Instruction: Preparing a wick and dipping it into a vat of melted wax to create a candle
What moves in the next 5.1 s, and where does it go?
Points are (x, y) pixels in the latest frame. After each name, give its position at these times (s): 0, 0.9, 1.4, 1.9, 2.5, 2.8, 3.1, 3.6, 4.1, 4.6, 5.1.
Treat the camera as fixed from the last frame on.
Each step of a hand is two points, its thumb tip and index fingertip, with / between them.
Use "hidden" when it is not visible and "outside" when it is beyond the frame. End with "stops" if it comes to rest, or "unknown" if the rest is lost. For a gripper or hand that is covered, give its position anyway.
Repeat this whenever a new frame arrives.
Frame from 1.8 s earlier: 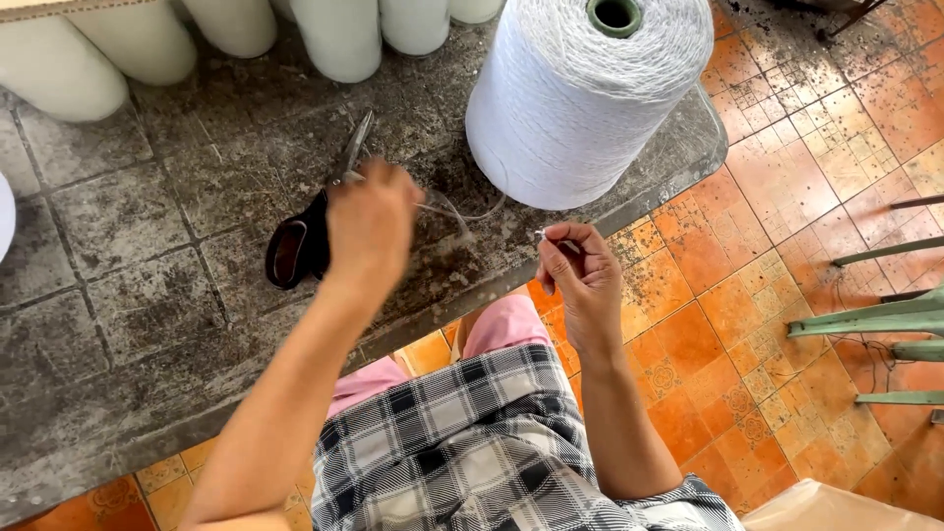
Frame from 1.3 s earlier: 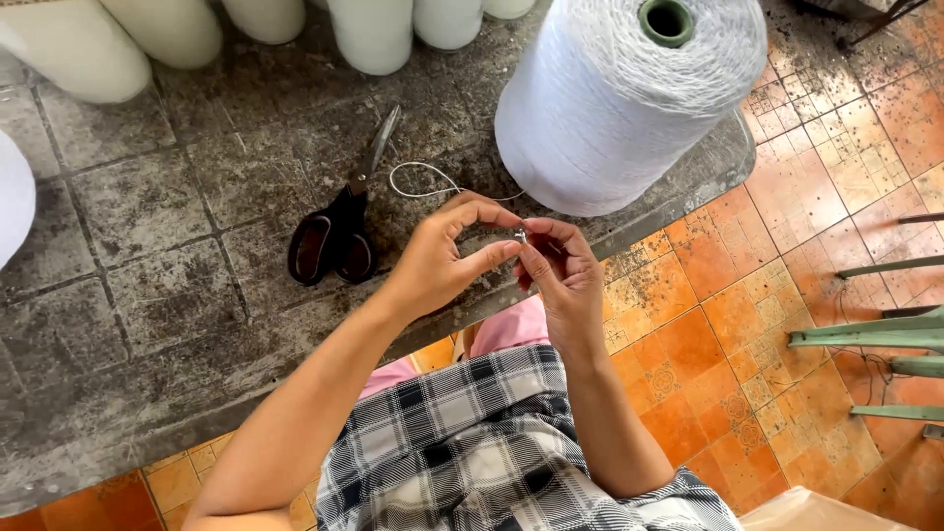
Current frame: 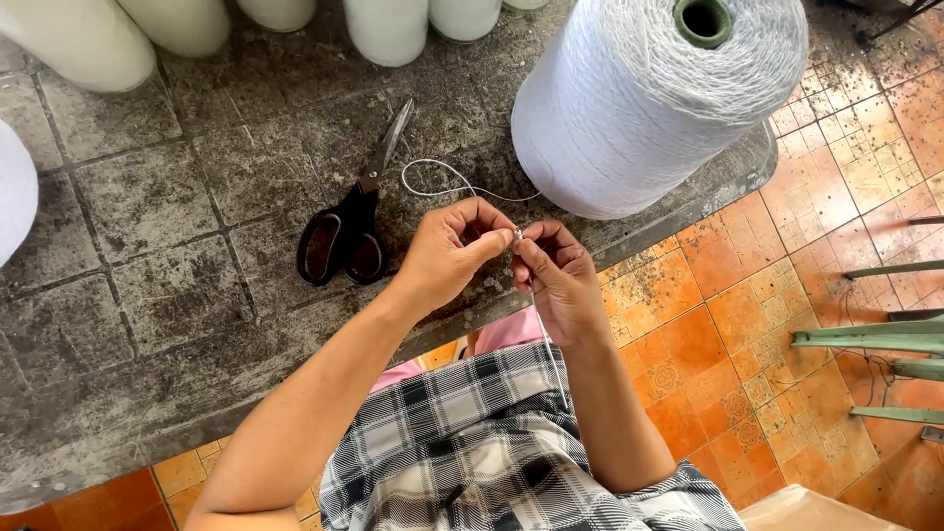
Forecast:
white wick with metal tab: (540, 317) (603, 315) (585, 314) (579, 320) (588, 316) (593, 305) (585, 307) (581, 234) (576, 234) (584, 309) (586, 308)
right hand: (525, 243)/(526, 237) (520, 231)/(517, 228) (520, 230)/(517, 231) (521, 223)/(521, 220) (522, 223)/(523, 217) (518, 224)/(517, 221) (518, 225)/(518, 229) (530, 223)/(525, 216) (518, 227)/(517, 215) (516, 225)/(516, 225) (513, 223)/(511, 224)

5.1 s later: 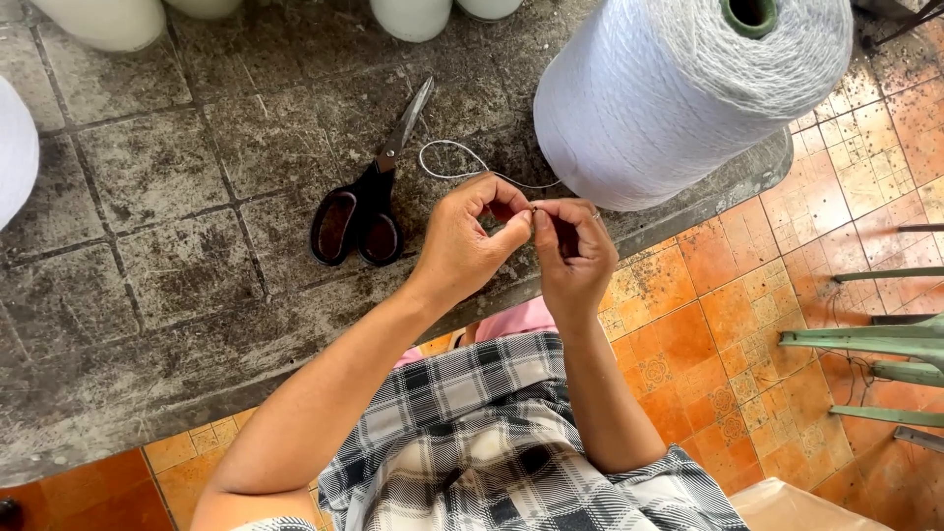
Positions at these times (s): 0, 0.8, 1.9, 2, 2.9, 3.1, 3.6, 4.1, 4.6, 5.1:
white wick with metal tab: (614, 298) (618, 296) (676, 236) (678, 234) outside outside outside outside outside outside
left hand: (533, 215)/(525, 218) (538, 219)/(533, 221) (547, 213)/(553, 206) (545, 208)/(544, 204) (528, 237)/(523, 238) (665, 270)/(659, 271) outside outside outside outside
right hand: (542, 209)/(540, 210) (546, 214)/(546, 214) (568, 198)/(568, 187) (572, 197)/(569, 191) (757, 317)/(741, 305) (936, 358)/(934, 339) outside outside outside outside

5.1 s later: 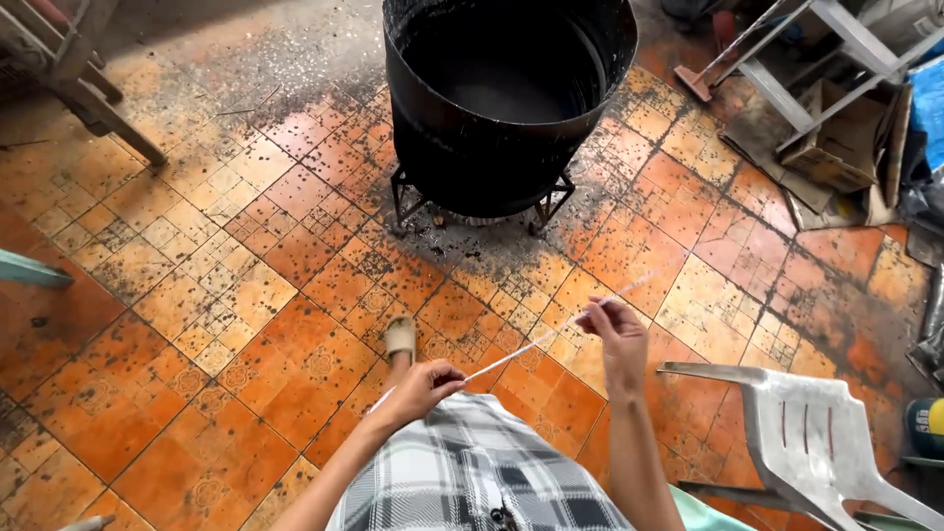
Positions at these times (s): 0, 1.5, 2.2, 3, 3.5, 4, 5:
white wick with metal tab: (549, 333) (520, 86) outside outside outside (502, 78) (506, 53)
left hand: (465, 387)/(466, 381) (498, 102)/(499, 105) outside (516, 20)/(522, 5) (519, 25)/(516, 21) (492, 84)/(490, 88) (491, 66)/(490, 65)
right hand: (591, 307)/(592, 299) (531, 52)/(529, 52) (545, 33)/(546, 30) outside outside (539, 56)/(549, 45) (537, 62)/(541, 65)

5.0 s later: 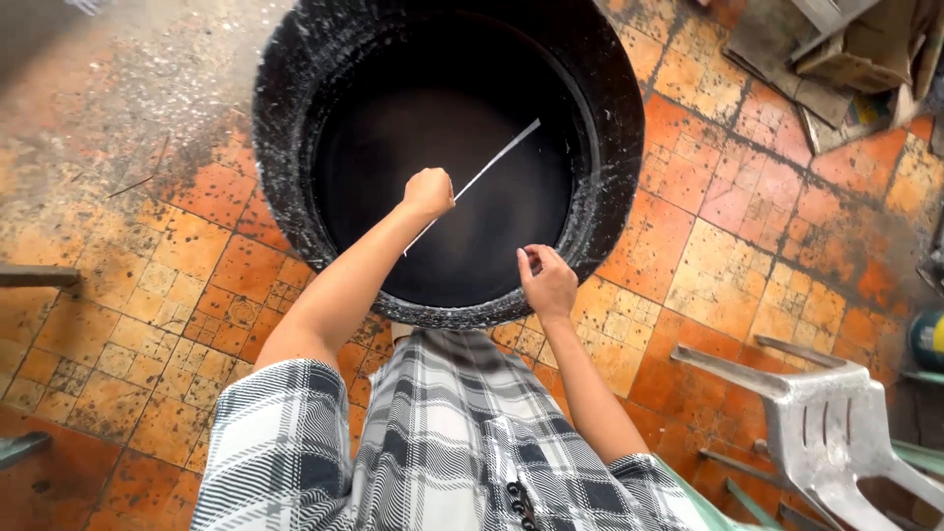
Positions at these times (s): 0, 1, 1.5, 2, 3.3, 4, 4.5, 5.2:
white wick with metal tab: (466, 189) (283, 179) (275, 204) (270, 205) (276, 223) (276, 223) hidden hidden
left hand: (449, 203)/(448, 203) (307, 223)/(307, 221) (297, 243)/(295, 239) (289, 244)/(288, 247) (471, 360)/(457, 340) (335, 454)/(331, 451) (418, 313)/(413, 312) (417, 282)/(420, 287)
right hand: (519, 253)/(525, 253) (521, 260)/(525, 260) (520, 261)/(523, 262) (520, 261)/(524, 260) (520, 291)/(516, 283) (460, 447)/(462, 440) (480, 317)/(483, 313) (499, 344)/(501, 338)

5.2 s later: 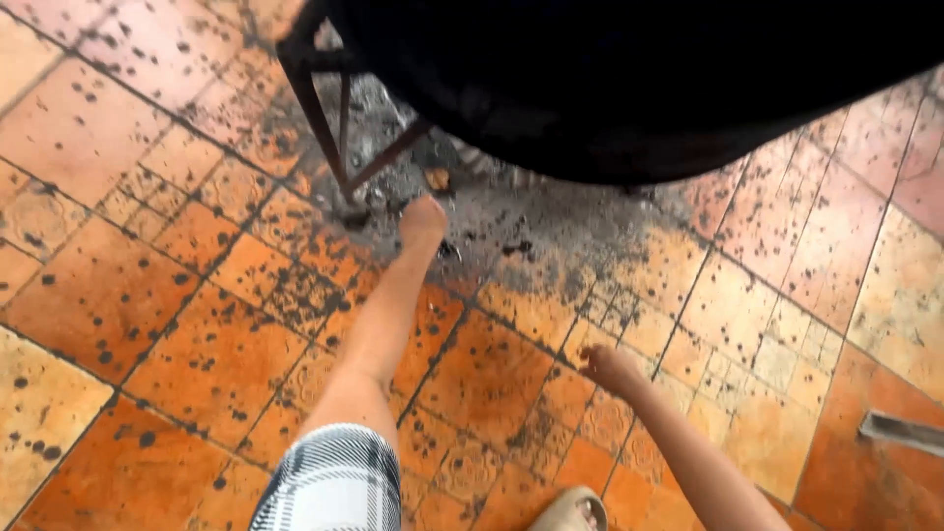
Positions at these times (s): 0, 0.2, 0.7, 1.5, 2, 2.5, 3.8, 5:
charred stick of firewood: (438, 177) (438, 177) (438, 177) (432, 166) (400, 185) (391, 188) (593, 196) (656, 258)
left hand: (433, 206)/(436, 221) (442, 193)/(434, 194) (450, 199)/(430, 194) (446, 171)/(413, 173) (388, 227)/(387, 228) (370, 221)/(362, 224) (566, 210)/(560, 206) (605, 308)/(595, 302)
right hand: (582, 371)/(583, 361) (586, 373)/(586, 364) (573, 364)/(571, 356) (581, 367)/(581, 363) (564, 351)/(564, 341) (579, 412)/(577, 402) (598, 401)/(600, 389) (616, 395)/(616, 378)

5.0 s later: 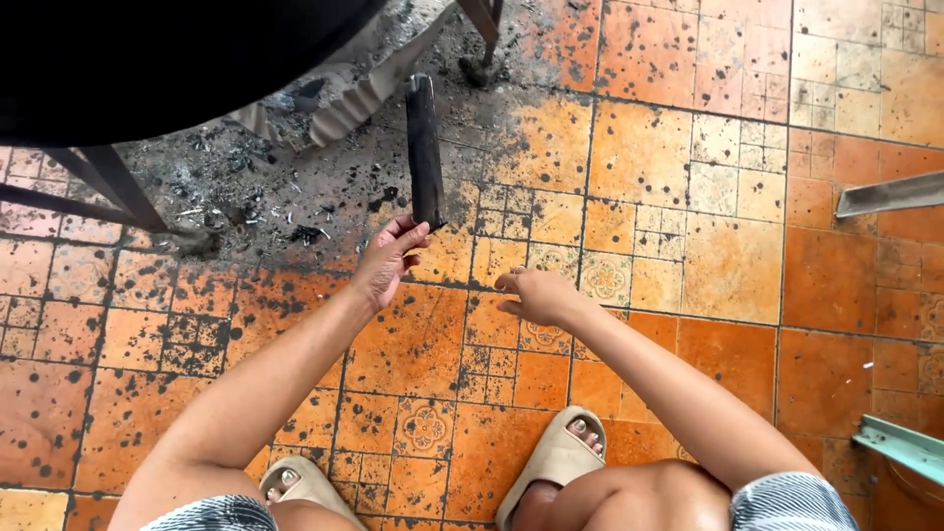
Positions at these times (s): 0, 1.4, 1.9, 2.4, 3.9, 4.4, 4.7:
charred stick of firewood: (425, 152) hidden hidden hidden hidden outside outside
right hand: (500, 307)/(502, 289) outside outside unknown

